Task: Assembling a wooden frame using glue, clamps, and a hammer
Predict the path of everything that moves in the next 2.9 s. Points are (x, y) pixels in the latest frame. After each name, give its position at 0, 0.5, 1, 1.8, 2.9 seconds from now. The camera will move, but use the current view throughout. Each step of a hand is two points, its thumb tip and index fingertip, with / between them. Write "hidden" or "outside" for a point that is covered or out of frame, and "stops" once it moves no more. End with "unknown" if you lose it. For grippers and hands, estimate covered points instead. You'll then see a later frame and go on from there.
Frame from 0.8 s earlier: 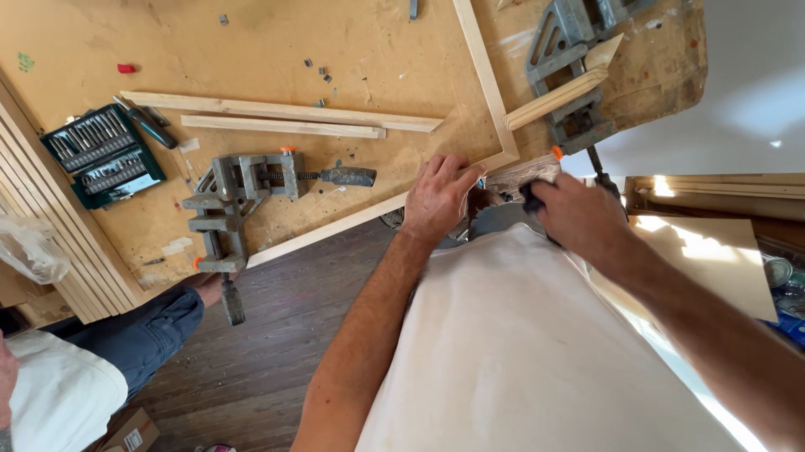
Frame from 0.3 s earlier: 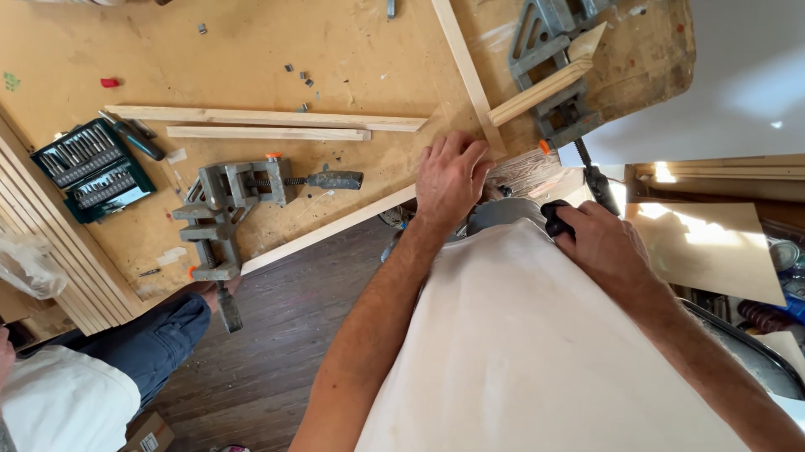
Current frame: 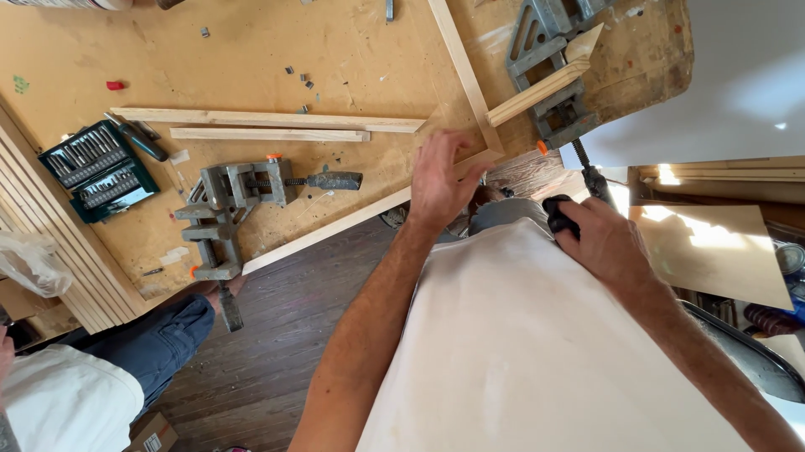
black cloth rag: (560, 216) (546, 218) (603, 197) (539, 221) (365, 52)
left hand: (495, 162)/(470, 143) (460, 183)/(458, 200) (430, 198)/(411, 232) (516, 216)/(508, 203) (137, 205)/(122, 200)
right hand: (565, 233)/(562, 213) (540, 190)/(545, 186) (641, 171)/(600, 165) (510, 216)/(510, 221) (329, 164)/(329, 133)

